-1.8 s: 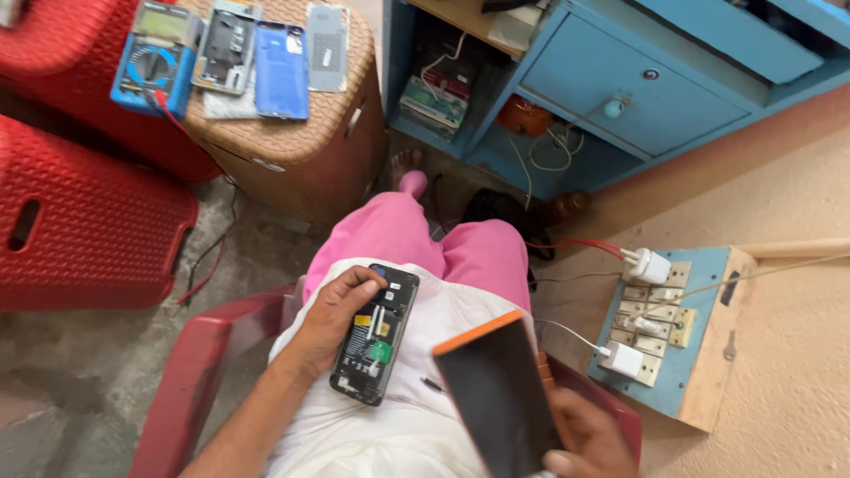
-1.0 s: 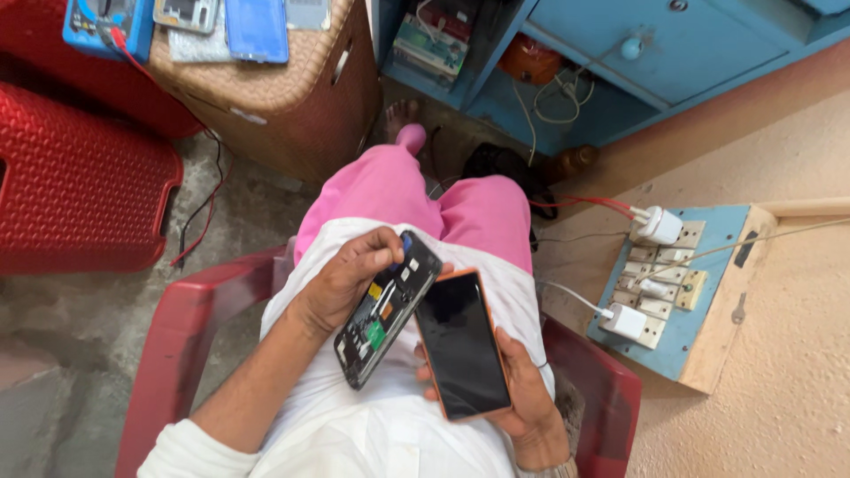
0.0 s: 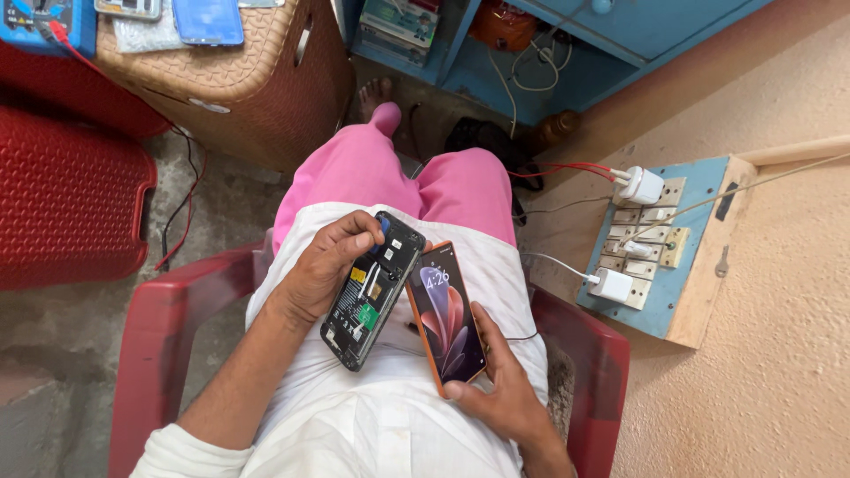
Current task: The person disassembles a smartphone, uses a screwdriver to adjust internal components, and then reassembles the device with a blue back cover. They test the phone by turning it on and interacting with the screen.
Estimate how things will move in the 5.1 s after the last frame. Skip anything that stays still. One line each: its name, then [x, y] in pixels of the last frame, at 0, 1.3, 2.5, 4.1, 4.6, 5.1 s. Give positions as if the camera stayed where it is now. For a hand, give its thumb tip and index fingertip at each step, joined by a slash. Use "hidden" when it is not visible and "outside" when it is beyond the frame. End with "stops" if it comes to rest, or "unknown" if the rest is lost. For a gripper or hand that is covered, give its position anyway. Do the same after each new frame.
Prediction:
black smartphone with exposed internals: [373, 291] [378, 295] [355, 311] [364, 301] [359, 306] [356, 307]
orange smartphone: [445, 319] [742, 332] [730, 292] [729, 319] stops
silver precision screwdriver: hidden hidden hidden hidden [471, 297] [420, 301]
left hand: [368, 238]/[376, 238] [374, 242]/[382, 246] [352, 263]/[358, 264] [353, 260]/[364, 263] [331, 260]/[344, 262] [352, 280]/[365, 277]
right hand: [445, 387]/[475, 306] [732, 374]/[755, 358] [710, 342]/[744, 340] unknown

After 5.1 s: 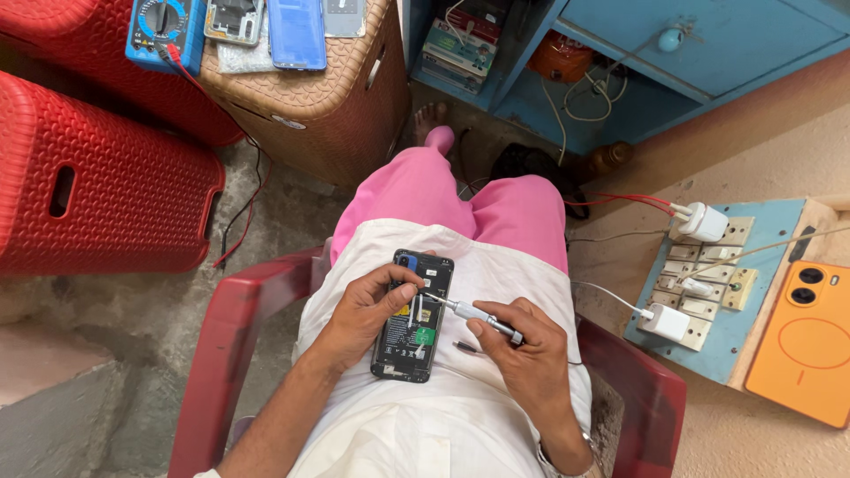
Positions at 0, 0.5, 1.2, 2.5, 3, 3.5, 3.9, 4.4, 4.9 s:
black smartphone with exposed internals: [412, 316] [414, 319] [416, 320] [417, 335] [427, 339] [426, 338] [428, 339] [427, 339] [425, 345]
left hand: [410, 289]/[421, 287] [415, 295]/[426, 295] [418, 299]/[428, 299] [420, 324]/[437, 307] [428, 342]/[447, 320] stops
right hand: [471, 326]/[477, 304] [467, 320]/[472, 302] [467, 323]/[475, 304] [462, 308]/[480, 294] [467, 318]/[478, 292] [458, 315]/[471, 288] [461, 313]/[469, 285] [459, 308]/[468, 273] [460, 306]/[471, 274]

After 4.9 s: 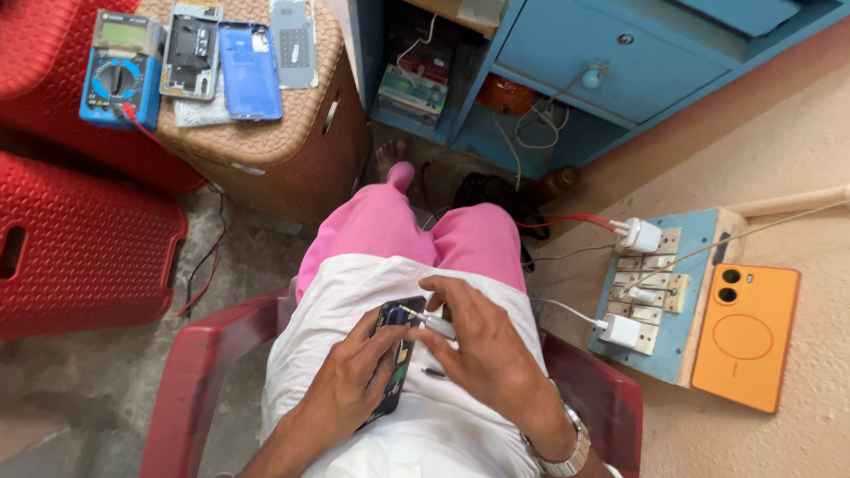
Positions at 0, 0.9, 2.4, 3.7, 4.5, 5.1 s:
black smartphone with exposed internals: [392, 361] [392, 362] [395, 309] stops
silver precision screwdriver: [440, 325] [440, 323] [463, 315] [456, 320] stops
left hand: [392, 355]/[409, 331] [394, 358]/[413, 336] [413, 330]/[398, 276] [425, 349]/[387, 271] stops
right hand: [420, 319]/[428, 288] [419, 320]/[429, 294] [440, 316]/[432, 311] [427, 322]/[424, 321] stops

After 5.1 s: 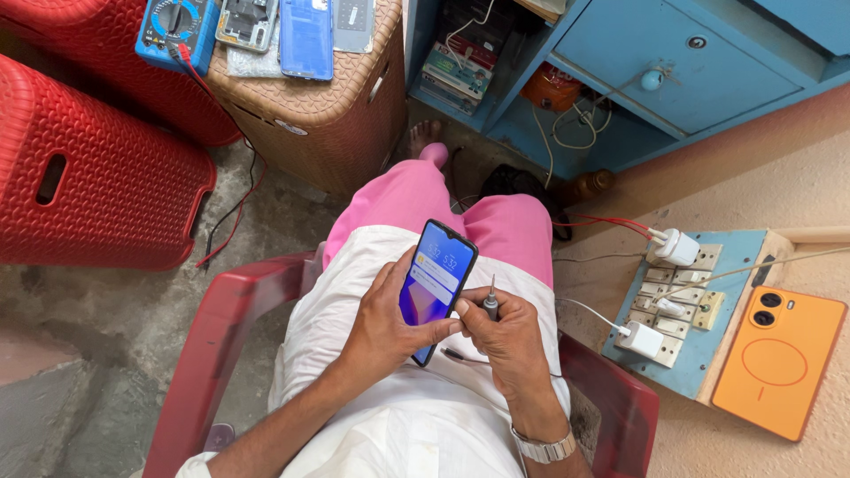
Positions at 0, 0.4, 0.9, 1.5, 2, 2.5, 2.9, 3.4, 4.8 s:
black smartphone with exposed internals: [434, 291] [437, 290] [432, 295] [424, 259] [430, 255] [449, 249] [453, 248] [458, 251] [435, 251]
silver precision screwdriver: [491, 305] [494, 305] [492, 303] [490, 314] [509, 296] [584, 250] [574, 239] [628, 210] hidden
left hand: [464, 331]/[424, 246] [464, 330]/[424, 244] [435, 309]/[450, 267] [413, 276]/[469, 255] [421, 279]/[469, 248] [446, 254]/[484, 248] [451, 252]/[487, 252] [457, 260]/[487, 252] [436, 258]/[458, 259]
right hand: [461, 303]/[455, 302] [462, 303]/[457, 302] [471, 302]/[459, 299] [463, 313]/[461, 307] [482, 293]/[490, 280] [587, 238]/[589, 217] [575, 241]/[571, 227] [635, 210]/[631, 190] unknown

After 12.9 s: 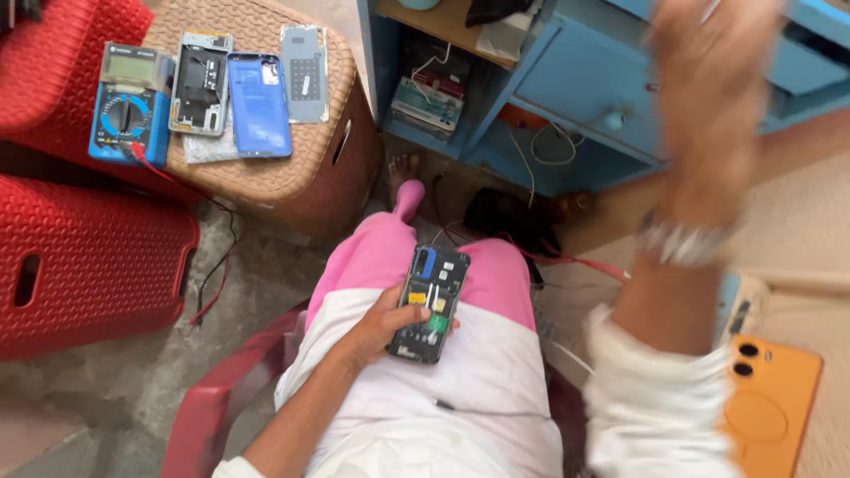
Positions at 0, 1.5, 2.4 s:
black smartphone with exposed internals: [429, 304] [443, 379] [450, 394]
silver precision screwdriver: [708, 13] [504, 355] [530, 375]
left hand: [425, 314]/[443, 282] [440, 393]/[422, 357] [448, 413]/[443, 378]
right hand: [624, 21]/[631, 16] [502, 357]/[504, 351] [512, 357]/[520, 362]

